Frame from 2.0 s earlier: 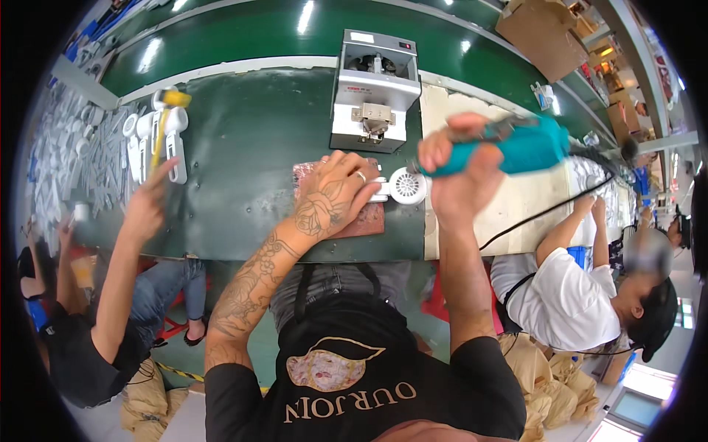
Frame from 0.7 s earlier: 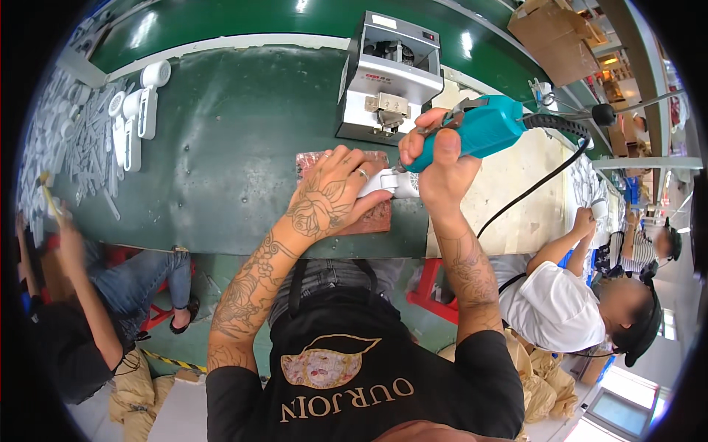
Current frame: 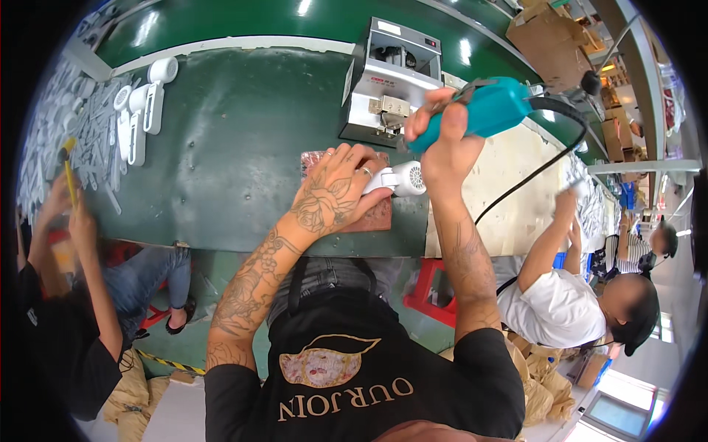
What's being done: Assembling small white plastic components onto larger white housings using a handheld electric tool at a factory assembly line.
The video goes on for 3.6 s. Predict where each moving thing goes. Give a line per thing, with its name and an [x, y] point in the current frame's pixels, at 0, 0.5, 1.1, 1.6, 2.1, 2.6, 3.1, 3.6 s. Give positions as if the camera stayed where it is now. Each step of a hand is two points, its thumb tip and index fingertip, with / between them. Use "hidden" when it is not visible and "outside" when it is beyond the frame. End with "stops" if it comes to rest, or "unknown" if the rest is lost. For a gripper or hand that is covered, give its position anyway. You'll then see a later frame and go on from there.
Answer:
teal electric screwdriver: [476, 114] [449, 86] [470, 156] [462, 159] [517, 263] [518, 255] [511, 241] [497, 120]
white plastic housing with round head: [393, 180] [387, 179] [388, 180] [382, 180] [217, 121] [163, 118] stops
white plastic housing with round head: hidden [495, 184] [495, 184] [495, 184] [495, 184] [495, 184] [502, 184] [406, 187]
left hand: [383, 192]/[382, 162] [371, 181]/[371, 161] [373, 181]/[373, 164] [373, 185]/[377, 166] [215, 152]/[196, 140] [501, 181]/[482, 156] [461, 186]/[456, 171] [381, 190]/[380, 165]
right hand: [450, 100]/[425, 98] [427, 78]/[411, 84] [454, 157]/[426, 143] [432, 163]/[416, 158] [524, 278]/[485, 246] [518, 272]/[482, 233] [501, 245]/[482, 222] [493, 127]/[448, 99]

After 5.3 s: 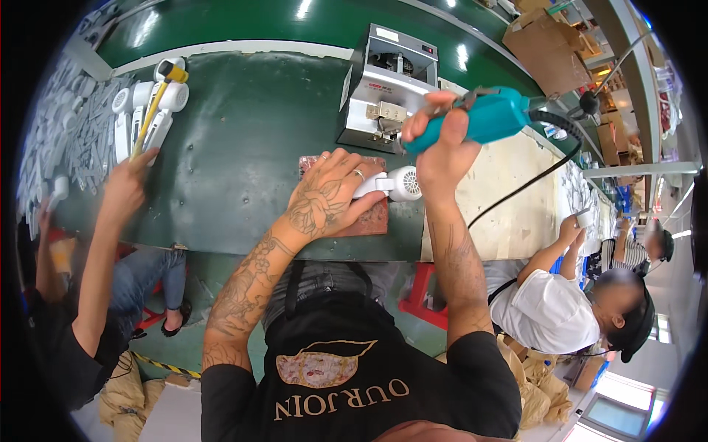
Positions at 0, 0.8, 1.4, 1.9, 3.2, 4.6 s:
teal electric screwdriver: [473, 122] [466, 158] [452, 161] [516, 255] [511, 232] [452, 130]
white plastic housing with round head: [388, 183] [380, 182] [376, 184] [243, 124] [159, 115] [159, 115]
white plastic housing with round head: hidden hidden [495, 184] [495, 184] [449, 195] [390, 182]
left hand: [376, 196]/[375, 168] [371, 189]/[375, 167] [368, 191]/[375, 169] [240, 144]/[227, 131] [395, 195]/[396, 177] [378, 196]/[378, 168]
right hand: [450, 109]/[427, 99] [451, 158]/[423, 143] [426, 167]/[409, 163] [528, 272]/[488, 229] [516, 239]/[483, 208] [438, 131]/[409, 128]

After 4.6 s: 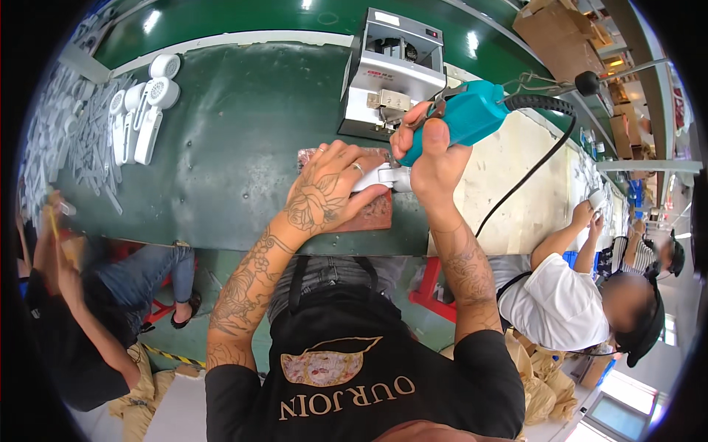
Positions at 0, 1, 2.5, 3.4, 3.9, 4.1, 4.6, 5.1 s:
teal electric screwdriver: [459, 119] [460, 81] [519, 234] [473, 135] stops
white plastic housing with round head: [387, 178] [387, 179] [376, 190] [177, 105] stops
left hand: [381, 189]/[381, 159] [375, 183]/[380, 160] [353, 207]/[355, 186] [274, 112]/[264, 101] [279, 105]/[271, 99] [268, 114]/[261, 109] [271, 113]/[265, 107] [270, 106]/[263, 103]
right hand: [441, 121]/[411, 117] [437, 70]/[417, 73] [539, 237]/[503, 186] [431, 252]/[437, 260] outside outside outside [469, 406]/[511, 398]

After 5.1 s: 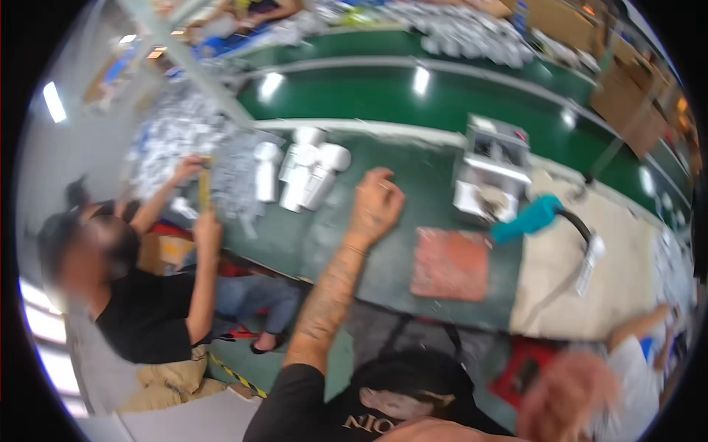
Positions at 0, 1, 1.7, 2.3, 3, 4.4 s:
teal electric screwdriver: [527, 220] [577, 309] [580, 288] [513, 179] [496, 208] [501, 205]
white plastic housing with round head: [590, 261] [590, 261] [514, 265] [481, 256] stops
left hand: [395, 193]/[389, 190] [584, 263]/[571, 241] [494, 269]/[500, 254] [477, 269]/[477, 243] [475, 269]/[478, 244] [470, 259]/[474, 243]
right hand: [505, 436]/[543, 430] [523, 318]/[538, 292] [555, 305]/[553, 279] [511, 169]/[498, 166] [514, 215]/[500, 203] [511, 192]/[500, 191]

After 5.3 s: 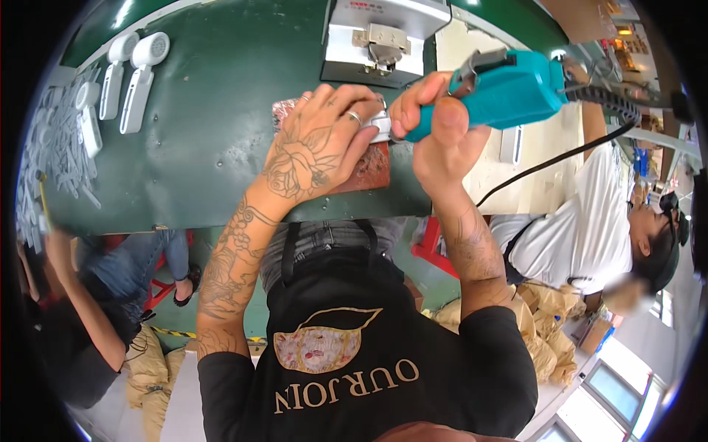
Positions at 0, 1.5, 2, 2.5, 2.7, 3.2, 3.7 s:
teal electric screwdriver: [492, 96] [526, 238] [550, 167] [463, 2] [461, 4] [476, 63] [466, 60]
white plastic housing with round head: [379, 125] [159, 72] stops
white plastic housing with round head: [512, 144] [521, 110] [414, 138] [383, 132] [384, 128] [376, 130] [377, 129]
left hand: [371, 132]/[374, 111] [513, 132]/[498, 107] [375, 137]/[372, 118] [379, 141]/[377, 106] [377, 140]/[373, 104] [378, 143]/[375, 106] [378, 141]/[366, 109]
right hand: [448, 104]/[425, 97] [494, 234]/[503, 204] [546, 177]/[493, 124] outside outside/[406, 6] [450, 58]/[414, 52] [436, 54]/[411, 60]

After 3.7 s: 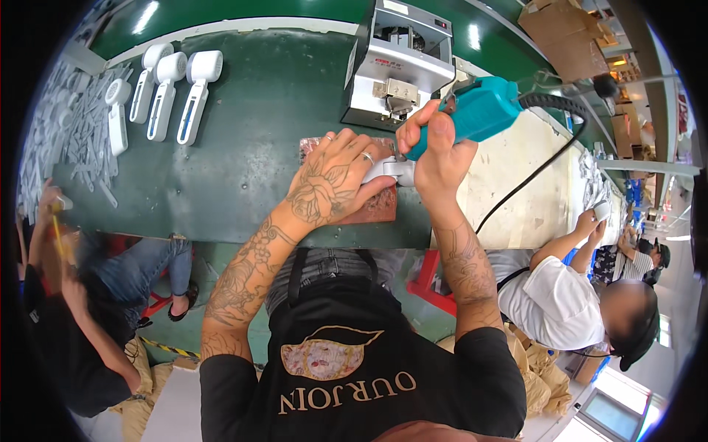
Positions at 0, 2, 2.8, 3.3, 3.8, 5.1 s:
teal electric screwdriver: [465, 116] [478, 148] [523, 263] [518, 264] [520, 254] [483, 117]
white plastic housing with round head: [391, 171] [387, 165] [186, 85] [182, 94] stops
white plastic housing with round head: hidden [516, 174] [516, 174] [509, 160] [481, 179] [393, 171]
left hand: [388, 181]/[379, 152] [375, 166]/[386, 146] [199, 106]/[191, 87] [513, 180]/[490, 158] [441, 180]/[443, 166] [385, 181]/[379, 156]
right hand: [442, 113]/[421, 114] [441, 152]/[424, 144] [519, 283]/[485, 242] [510, 284]/[482, 243] [512, 274]/[482, 233] [462, 117]/[432, 99]

